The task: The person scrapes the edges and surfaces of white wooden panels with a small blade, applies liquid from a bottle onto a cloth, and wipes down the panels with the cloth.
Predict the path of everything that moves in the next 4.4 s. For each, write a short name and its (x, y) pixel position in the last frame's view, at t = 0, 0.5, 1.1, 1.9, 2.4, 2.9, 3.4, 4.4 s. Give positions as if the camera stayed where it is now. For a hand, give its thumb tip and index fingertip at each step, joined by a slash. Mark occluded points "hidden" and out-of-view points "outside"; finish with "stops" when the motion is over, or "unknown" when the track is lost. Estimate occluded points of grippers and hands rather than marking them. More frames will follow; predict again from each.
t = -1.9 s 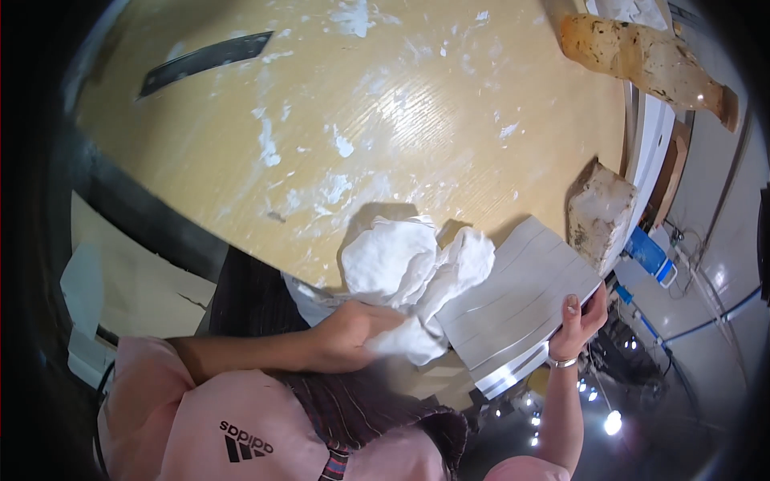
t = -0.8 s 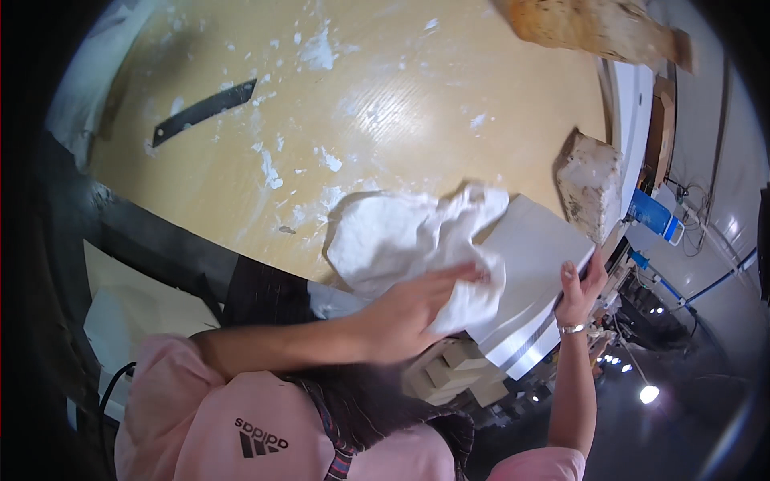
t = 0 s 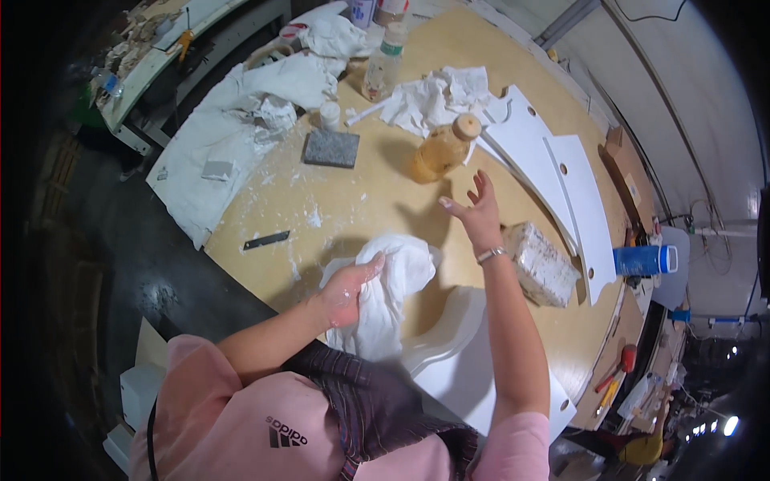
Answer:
white wiping cloth: (383, 289) (384, 279) (381, 291) (384, 287) (401, 287) (392, 308) (436, 274) (414, 295)
stained plastic bottle of amber liquid: (444, 149) (481, 204) (486, 263) (471, 241) (490, 200) stops
left hand: (381, 256)/(401, 258) (397, 259)/(403, 251) (397, 265)/(408, 258) (400, 266)/(412, 256) (451, 317)/(439, 305) (436, 340)/(442, 326) (482, 320)/(495, 292) (442, 350)/(454, 332)
right hand: (444, 199)/(475, 173) (471, 228)/(488, 189) (499, 268)/(489, 250) (493, 246)/(487, 223) (476, 217)/(489, 193) (506, 310)/(512, 309) (511, 308)/(511, 316) (519, 305)/(516, 321)

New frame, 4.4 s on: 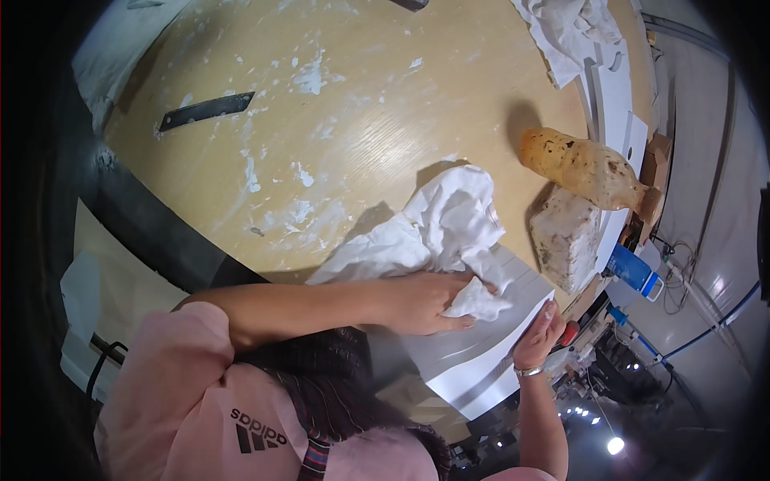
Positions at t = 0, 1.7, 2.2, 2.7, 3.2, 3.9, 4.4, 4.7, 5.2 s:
white wiping cloth: (436, 238) (428, 228) (347, 263) (377, 262) (353, 279) (345, 274) (433, 268) (442, 276) (412, 265)
left hand: (458, 336)/(472, 307) (485, 313)/(482, 283) (390, 347)/(397, 312) (426, 362)/(447, 329) (390, 364)/(401, 339) (395, 325)/(395, 311) (477, 347)/(462, 317) (496, 367)/(511, 348) (424, 312)/(418, 296)
right hand: (553, 303)/(534, 308) (559, 303)/(540, 309) (558, 293)/(544, 291) (558, 283)/(549, 297) (559, 280)/(554, 285) (555, 286)/(549, 284) (550, 301)/(557, 276) (543, 308)/(558, 282) (544, 291)/(534, 284)

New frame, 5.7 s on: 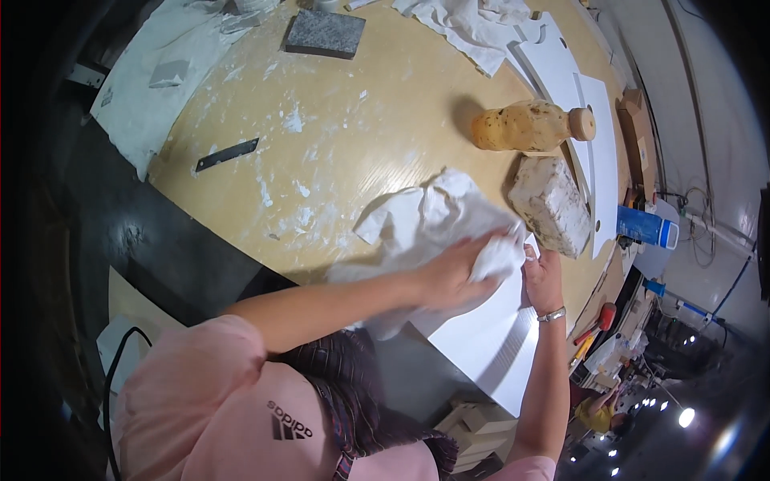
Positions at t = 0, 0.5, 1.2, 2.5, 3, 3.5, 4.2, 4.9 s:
white wiping cloth: (433, 238) (423, 221) (396, 253) (405, 227) (405, 226) (412, 228) (418, 215) (418, 219)
stained plastic bottle of amber liquid: (531, 126) (531, 126) (531, 126) (531, 126) (531, 126) (531, 126) (545, 193) (565, 202)
left hand: (499, 273)/(506, 249) (491, 248)/(490, 230) (452, 298)/(462, 286) (498, 270)/(497, 240) (498, 271)/(502, 239) (444, 184)/(455, 188) (433, 163)/(446, 165) (444, 168)/(456, 173)
right hand: (526, 243)/(525, 247) (529, 242)/(529, 241) (550, 268)/(550, 257) (528, 242)/(527, 255) (531, 242)/(529, 257) (539, 189)/(544, 167) (554, 206)/(552, 173) (561, 202)/(557, 194)

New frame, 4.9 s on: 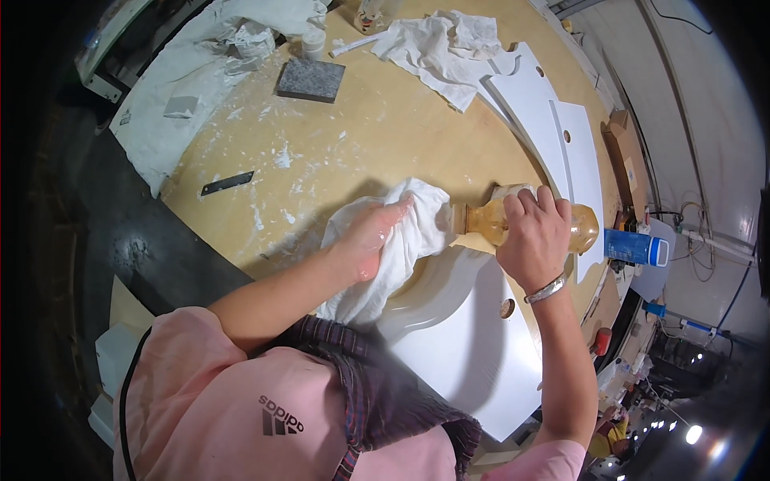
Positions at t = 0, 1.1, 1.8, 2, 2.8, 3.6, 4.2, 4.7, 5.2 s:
white wiping cloth: (387, 244) (412, 248) (403, 255) (402, 256) (395, 259) (373, 268) (381, 280) (381, 270) (368, 268)
stained plastic bottle of amber liquid: (523, 224) (508, 164) stops
left hand: (410, 198)/(423, 203) (468, 287)/(472, 265) (456, 317)/(475, 278) (452, 312)/(470, 286) (438, 314)/(453, 285) (405, 332)/(412, 321) (402, 360)/(418, 328) (402, 332)/(415, 325) (408, 320)/(416, 316)
right hand: (520, 224)/(515, 217) (494, 180)/(516, 154) (505, 267)/(496, 273) (508, 268)/(500, 287) (516, 272)/(508, 293) (518, 267)/(506, 283) (524, 270)/(515, 277) (530, 277)/(517, 284) (517, 273)/(508, 288)

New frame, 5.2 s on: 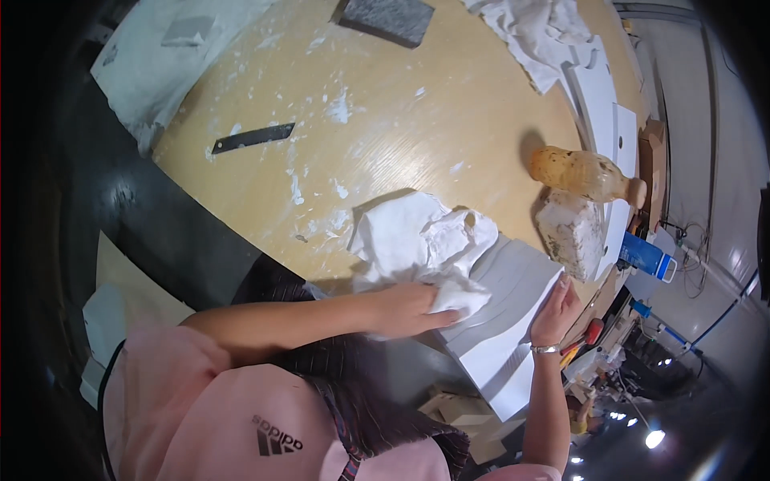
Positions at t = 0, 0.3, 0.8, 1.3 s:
white wiping cloth: (421, 250) (415, 246) (487, 262) (444, 295)
left hand: (468, 319)/(467, 307) (461, 297)/(460, 277) (549, 205)/(546, 227) (470, 278)/(479, 247)
right hand: (567, 275)/(552, 284) (563, 267)/(550, 280) (564, 271)/(578, 240) (491, 336)/(481, 300)

